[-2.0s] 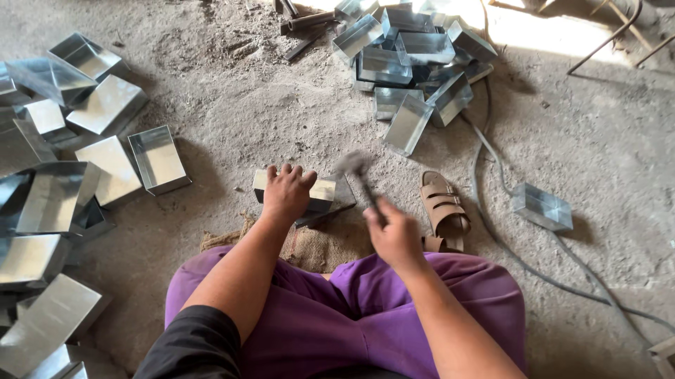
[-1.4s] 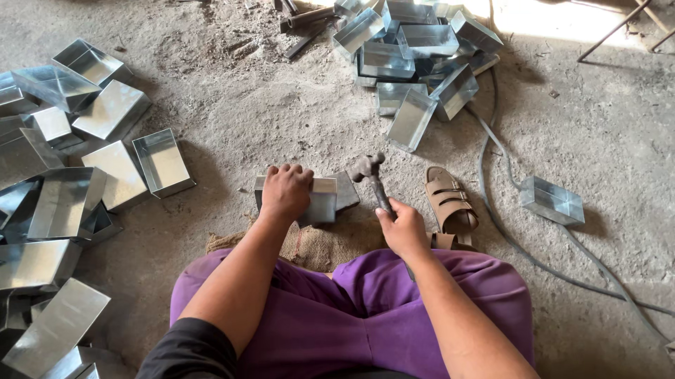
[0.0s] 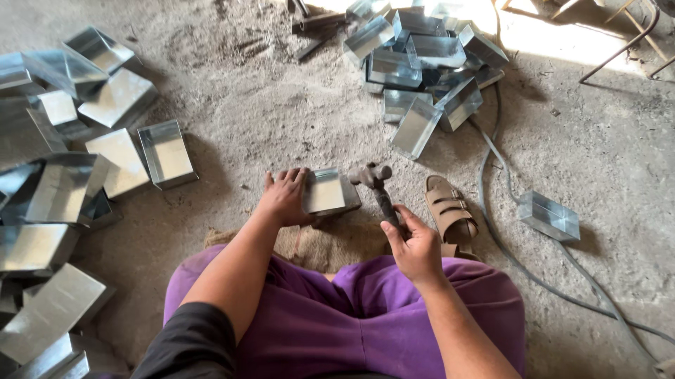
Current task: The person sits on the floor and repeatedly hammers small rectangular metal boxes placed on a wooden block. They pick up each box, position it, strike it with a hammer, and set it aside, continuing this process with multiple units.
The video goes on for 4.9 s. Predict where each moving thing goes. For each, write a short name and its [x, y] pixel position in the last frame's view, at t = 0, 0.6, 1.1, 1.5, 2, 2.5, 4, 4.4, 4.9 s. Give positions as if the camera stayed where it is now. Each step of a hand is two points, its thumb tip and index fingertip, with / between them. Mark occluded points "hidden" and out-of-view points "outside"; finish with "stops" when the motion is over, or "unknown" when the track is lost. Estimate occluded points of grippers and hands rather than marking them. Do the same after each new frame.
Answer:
ball-peen hammer: [384, 202] [557, 254] [418, 194] [557, 237] [424, 174] [377, 208] [377, 197] [406, 195] [356, 194]
rectangular sheet-metal box: [314, 193] [319, 183] [323, 183] [291, 210] [290, 208] [297, 193] [300, 216] [294, 206] [288, 206]
left hand: [316, 223]/[301, 167] [329, 213]/[300, 157] [324, 214]/[303, 159] [298, 199]/[271, 181] [297, 202]/[273, 182] [299, 218]/[281, 160] [308, 208]/[302, 202] [300, 196]/[282, 188] [297, 195]/[277, 182]
right hand: [384, 222]/[390, 205] [482, 260]/[487, 236] [409, 226]/[405, 225] [463, 231]/[455, 225] [396, 196]/[393, 198] [367, 212]/[367, 211] [374, 206]/[377, 213] [390, 206]/[387, 196] [355, 202]/[359, 197]

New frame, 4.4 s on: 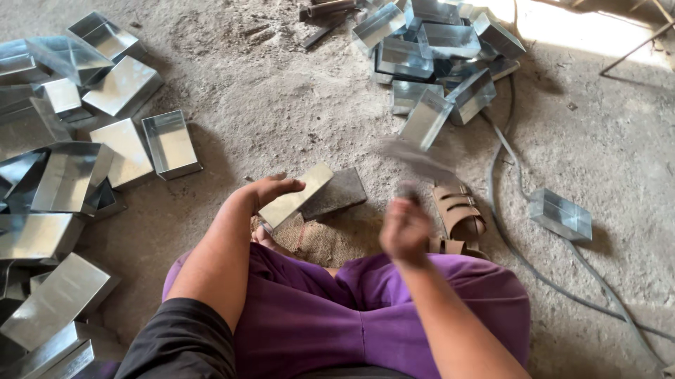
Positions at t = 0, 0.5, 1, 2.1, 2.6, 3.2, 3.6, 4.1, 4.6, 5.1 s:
ball-peen hammer: [411, 189] [359, 187] [380, 180] [372, 185] [375, 183] [382, 181] [379, 184] [375, 187] [387, 185] [516, 165]
rectangular sheet-metal box: [295, 196] [289, 196] [304, 188] [300, 188] [299, 191] [291, 188] [294, 175] [304, 164] [326, 177] [333, 175]
left hand: [302, 187]/[284, 177] [298, 185]/[279, 171] [312, 215]/[303, 160] [304, 197]/[309, 156] [298, 201]/[314, 160] [281, 197]/[272, 201] [277, 173]/[273, 173] [290, 160]/[288, 163] [303, 172]/[298, 154] [311, 182]/[305, 158]
right hand: [394, 201]/[391, 190] [358, 194]/[362, 189] [376, 194]/[375, 195] [367, 195]/[369, 188] [366, 189]/[369, 186] [370, 185]/[372, 185] [371, 194]/[376, 190] [367, 198]/[371, 193] [376, 190]/[378, 189] [432, 169]/[422, 162]

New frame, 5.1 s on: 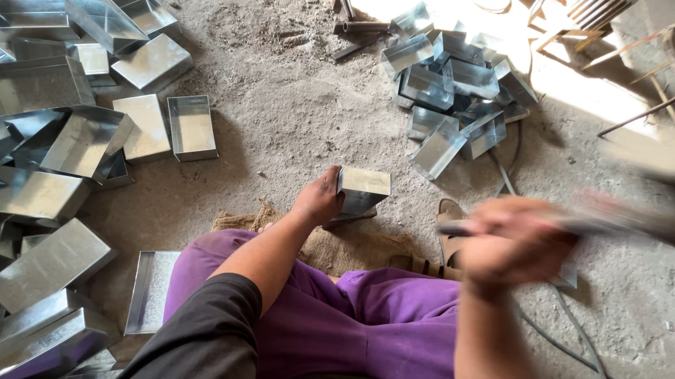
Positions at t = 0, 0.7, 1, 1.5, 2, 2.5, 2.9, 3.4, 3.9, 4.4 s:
ball-peen hammer: [580, 224] [482, 211] [399, 211] [385, 213] [404, 210] [383, 204] [491, 218] [400, 210] [413, 208] [405, 213]
rectangular sheet-metal box: [361, 192] [316, 190] [314, 189] [314, 189] [329, 204] [335, 199] [327, 194] [325, 193] [320, 205] [306, 201]
left hand: [338, 194]/[337, 169] [333, 194]/[343, 181] [329, 192]/[339, 181] [331, 190]/[338, 184] [341, 205]/[334, 175] [336, 236]/[337, 172] [323, 226]/[327, 169] [318, 222]/[323, 165] [319, 223]/[315, 174] [313, 199]/[297, 180]
right hand: [493, 210]/[484, 202] [464, 231]/[467, 218] [397, 225]/[399, 212] [385, 224]/[392, 214] [399, 221]/[401, 218] [384, 216]/[386, 209] [460, 236]/[460, 225] [397, 225]/[397, 221] [412, 223]/[408, 222] [417, 227]/[409, 231]

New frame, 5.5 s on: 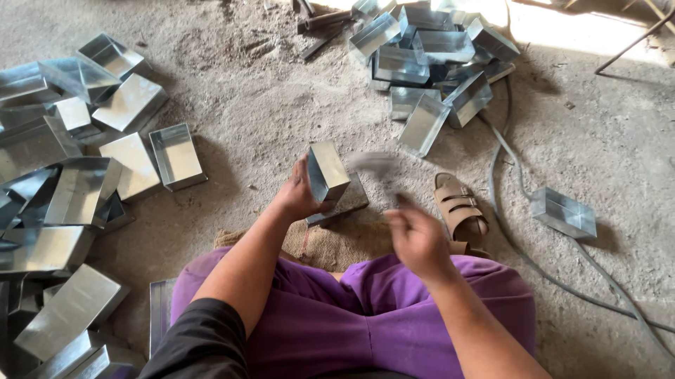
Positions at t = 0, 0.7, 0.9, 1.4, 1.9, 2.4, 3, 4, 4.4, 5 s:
ball-peen hammer: [392, 189] [428, 178] [521, 177] [381, 204] [397, 213] [401, 197] [375, 194] [358, 152] [410, 224] [388, 185]
rectangular sheet-metal box: [327, 175] [315, 194] [302, 203] [295, 202] [319, 209] [321, 209] [300, 215] [341, 189] [332, 192] [307, 221]
left hand: [333, 208]/[301, 153] [318, 208]/[304, 165] [307, 198]/[288, 183] [301, 222]/[286, 171] [311, 195]/[302, 189] [308, 192]/[304, 197] [298, 196]/[288, 197] [321, 187]/[316, 165] [314, 177]/[303, 158] [291, 213]/[291, 218]
right hand: [399, 213]/[398, 201] [428, 204]/[421, 200] [482, 209]/[475, 190] [377, 204]/[376, 210] [390, 208]/[389, 217] [394, 201]/[393, 210] [375, 206]/[378, 208] [366, 180]/[370, 170] [400, 223]/[399, 223] [378, 208]/[380, 197]

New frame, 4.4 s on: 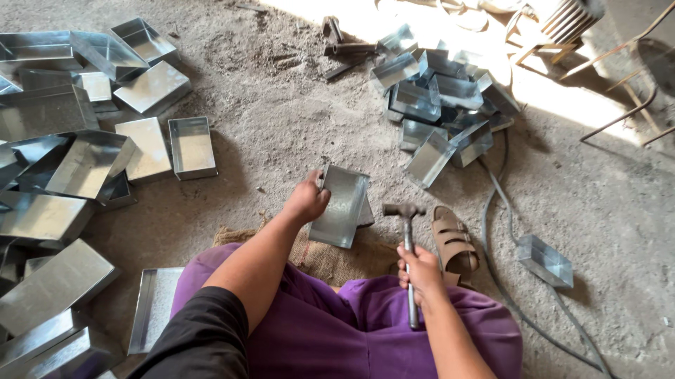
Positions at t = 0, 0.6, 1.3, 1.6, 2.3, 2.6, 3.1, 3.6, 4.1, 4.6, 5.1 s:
ball-peen hammer: [409, 251] [402, 208] [385, 226] [373, 242] [385, 232] [369, 228] [373, 226] [367, 252] [367, 249] [375, 256] [375, 256]
rectangular sheet-metal box: [339, 206] [309, 230] [310, 229] [323, 200] [314, 191] [314, 189] [313, 190] [316, 193] [459, 111] hidden hidden
left hand: [325, 189]/[317, 169] [295, 219]/[293, 225] [304, 209]/[292, 212] [310, 185]/[305, 191] [296, 185]/[270, 160] [296, 185]/[276, 161] [292, 188]/[273, 162] [298, 180]/[284, 165] [407, 115]/[401, 106] [252, 194]/[252, 184] [96, 293]/[82, 292]
right hand: [400, 248]/[399, 248] [389, 229]/[391, 219] [378, 228]/[377, 230] [365, 243]/[369, 248] [381, 245]/[383, 228] [369, 250]/[373, 229] [371, 245]/[376, 229] [356, 260]/[362, 258] [358, 258]/[369, 239] [548, 364]/[544, 280] [316, 244]/[316, 205]

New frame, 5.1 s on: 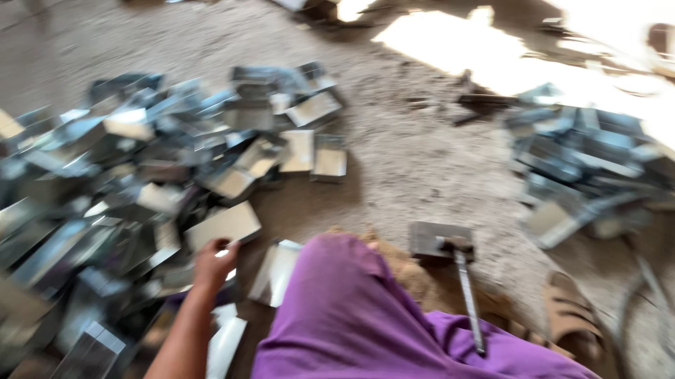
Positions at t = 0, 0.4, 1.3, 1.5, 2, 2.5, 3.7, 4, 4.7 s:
ball-peen hammer: [466, 286] [466, 286] [466, 286] [466, 286] [471, 282] [620, 250] [489, 190] [559, 217] [539, 231]
rectangular sheet-metal box: [276, 274] [276, 274] [275, 262] [269, 265] [381, 196] [424, 215] [442, 223] [433, 222] [426, 213]
left hand: [235, 242]/[226, 239] [250, 264]/[237, 237] [267, 253]/[259, 242] [258, 252]/[256, 249] [390, 190]/[389, 191] [423, 220]/[427, 217] [423, 214]/[428, 204] [428, 216]/[437, 206] [420, 224]/[430, 217]
right hand: [407, 247]/[415, 215] [411, 267]/[414, 239] [483, 273]/[482, 251] [480, 272]/[479, 260] [454, 281]/[456, 269] [537, 274]/[546, 262] [477, 231]/[483, 216] [525, 256]/[533, 246] [497, 260]/[508, 248]

